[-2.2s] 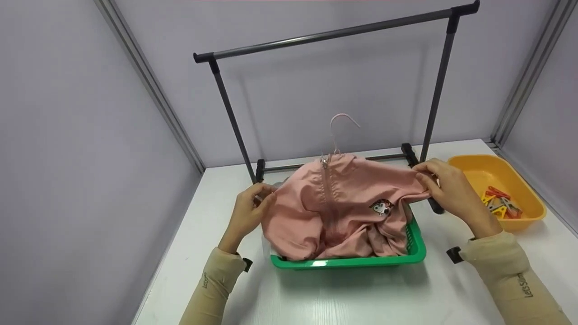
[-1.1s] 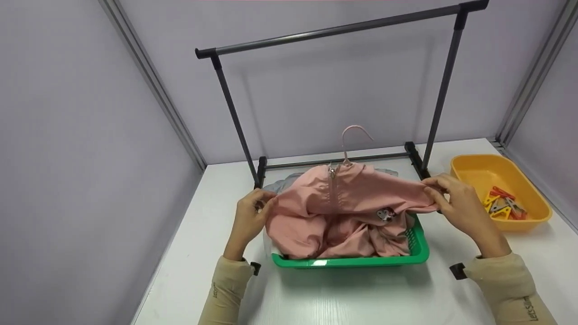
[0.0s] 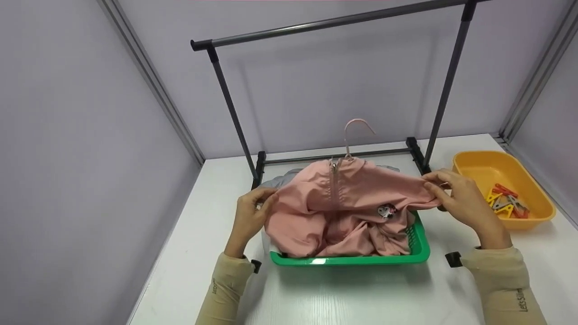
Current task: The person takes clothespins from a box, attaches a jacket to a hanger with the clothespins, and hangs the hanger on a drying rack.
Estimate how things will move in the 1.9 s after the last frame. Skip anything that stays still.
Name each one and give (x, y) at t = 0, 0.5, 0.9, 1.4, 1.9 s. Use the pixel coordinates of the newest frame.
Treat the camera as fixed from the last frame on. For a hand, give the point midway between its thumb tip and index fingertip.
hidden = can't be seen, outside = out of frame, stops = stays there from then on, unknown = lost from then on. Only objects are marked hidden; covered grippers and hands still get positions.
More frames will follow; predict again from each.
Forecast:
right hand: (422, 183) (422, 184) (422, 184) (423, 183) (435, 170)

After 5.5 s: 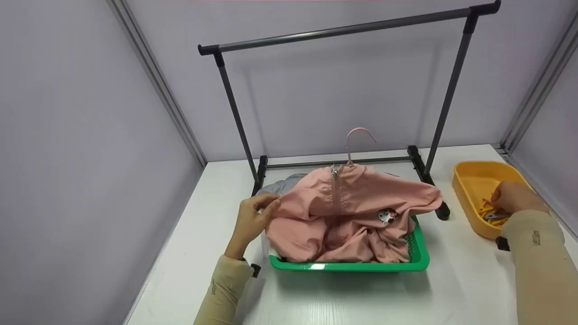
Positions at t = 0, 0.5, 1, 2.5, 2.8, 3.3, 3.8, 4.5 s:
red clothespin: hidden (483, 199) (489, 196) (480, 170) (472, 169) (453, 165) (434, 167) hidden

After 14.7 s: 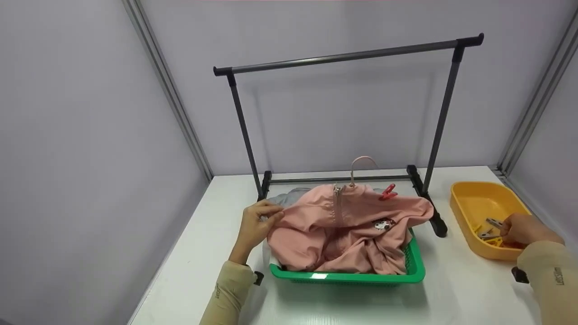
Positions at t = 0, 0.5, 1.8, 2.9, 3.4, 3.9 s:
red clothespin: hidden hidden (447, 189) (400, 181) (383, 176) (367, 176)

